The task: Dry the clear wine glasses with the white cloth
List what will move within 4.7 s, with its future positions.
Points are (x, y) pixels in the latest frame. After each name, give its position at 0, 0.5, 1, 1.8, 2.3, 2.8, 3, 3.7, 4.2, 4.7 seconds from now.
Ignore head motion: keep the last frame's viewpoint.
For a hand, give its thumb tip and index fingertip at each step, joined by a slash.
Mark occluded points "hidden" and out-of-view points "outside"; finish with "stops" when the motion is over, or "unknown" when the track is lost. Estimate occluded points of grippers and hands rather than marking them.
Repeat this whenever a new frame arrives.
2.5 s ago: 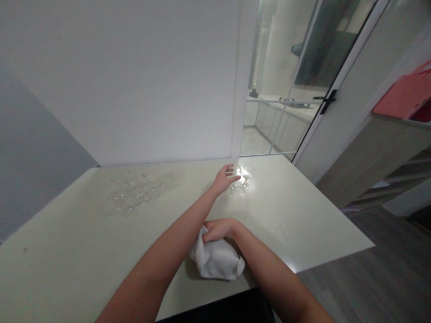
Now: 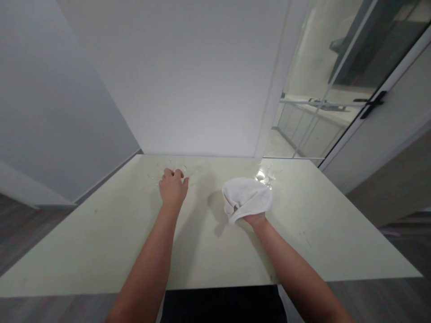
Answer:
white cloth: (246, 197) (248, 198) (249, 205) (242, 195) (243, 199) stops
clear wine glass: (177, 177) (204, 180) (237, 201) stops
left hand: (187, 179)/(183, 177) (200, 177)/(197, 176) (240, 197)/(235, 188) (234, 204)/(236, 201) (236, 206)/(234, 198) (227, 195)/(224, 196) (236, 204)/(235, 201) (236, 201)/(232, 198) (232, 197)/(230, 201) (236, 204)/(232, 201)
right hand: (261, 191)/(247, 185) (261, 190)/(250, 185) (240, 190)/(232, 193) (251, 186)/(248, 186) (252, 186)/(247, 188) (244, 190)/(245, 188) (251, 186)/(247, 189) (254, 186)/(244, 188) stops

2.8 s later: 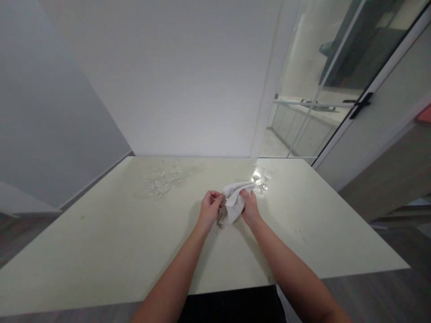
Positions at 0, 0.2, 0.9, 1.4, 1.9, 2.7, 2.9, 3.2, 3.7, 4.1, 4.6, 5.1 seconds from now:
left hand: (223, 196)/(220, 197) (232, 205)/(232, 202) (232, 201)/(229, 199) (228, 198)/(226, 202) (233, 205)/(229, 202) (233, 204)/(231, 206) (233, 208)/(230, 205) (234, 206)/(234, 206) (234, 204)/(232, 204) (236, 209)/(235, 206) stops
right hand: (241, 190)/(241, 188) (247, 186)/(244, 189) (250, 185)/(240, 188) (247, 186)/(239, 189) (248, 185)/(240, 188) (247, 186)/(242, 191) (248, 185)/(244, 188) (252, 185)/(244, 188) (245, 186)/(244, 187) stops

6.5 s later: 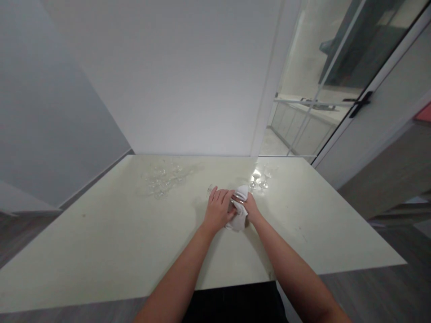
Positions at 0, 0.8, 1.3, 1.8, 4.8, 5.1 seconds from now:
white cloth: (240, 211) (242, 212) (241, 219) (241, 217) (237, 228) (237, 229)
right hand: (231, 196)/(233, 198) (236, 194)/(235, 195) (231, 200)/(235, 205) (231, 199)/(236, 205) (226, 205)/(226, 203) (227, 201)/(224, 200)

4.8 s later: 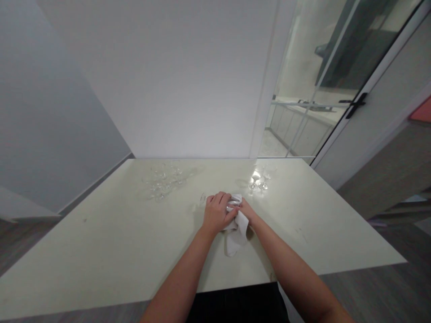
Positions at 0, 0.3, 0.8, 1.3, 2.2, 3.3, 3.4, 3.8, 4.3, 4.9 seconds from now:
white cloth: (237, 230) (238, 230) (233, 223) (231, 217) (235, 236) (238, 230) (243, 230) (234, 232) stops
clear wine glass: (227, 205) (227, 205) (224, 204) (215, 193) (220, 199) (221, 195) (222, 193) (216, 197) (217, 196) (219, 195)
left hand: (238, 208)/(232, 199) (239, 209)/(233, 199) (225, 197)/(222, 192) (219, 193)/(218, 188) (222, 194)/(223, 193) (222, 194)/(224, 192) (219, 193)/(225, 191) (215, 191)/(220, 187) (219, 192)/(221, 188) (227, 196)/(221, 190)
right hand: (226, 206)/(227, 205) (227, 203)/(224, 202) (233, 196)/(230, 200) (223, 209)/(219, 204) (223, 217)/(223, 219) (228, 204)/(225, 207) (230, 202)/(226, 205) (223, 211)/(220, 207) (223, 210)/(220, 207) (224, 207)/(220, 206)

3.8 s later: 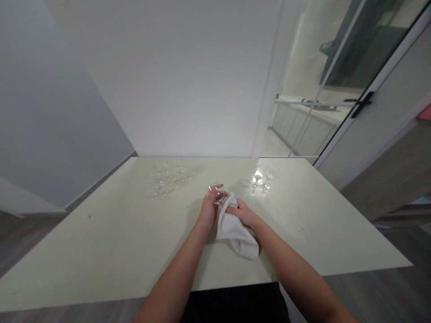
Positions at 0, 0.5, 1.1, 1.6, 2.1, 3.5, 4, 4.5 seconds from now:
white cloth: (236, 231) (236, 230) (236, 232) (229, 209) (228, 225) hidden (224, 219) (225, 218)
clear wine glass: (218, 196) (219, 195) (221, 194) (210, 188) (222, 190) (268, 188) (268, 202) (266, 197)
left hand: (217, 189)/(222, 186) (221, 191)/(223, 186) (229, 195)/(223, 189) (209, 187)/(209, 180) (231, 199)/(221, 182) (281, 199)/(271, 184) (287, 224)/(273, 206) (284, 216)/(272, 198)
right hand: (225, 210)/(222, 206) (225, 209)/(222, 206) (225, 206)/(222, 205) (242, 188)/(230, 191) (237, 191)/(224, 198) unknown

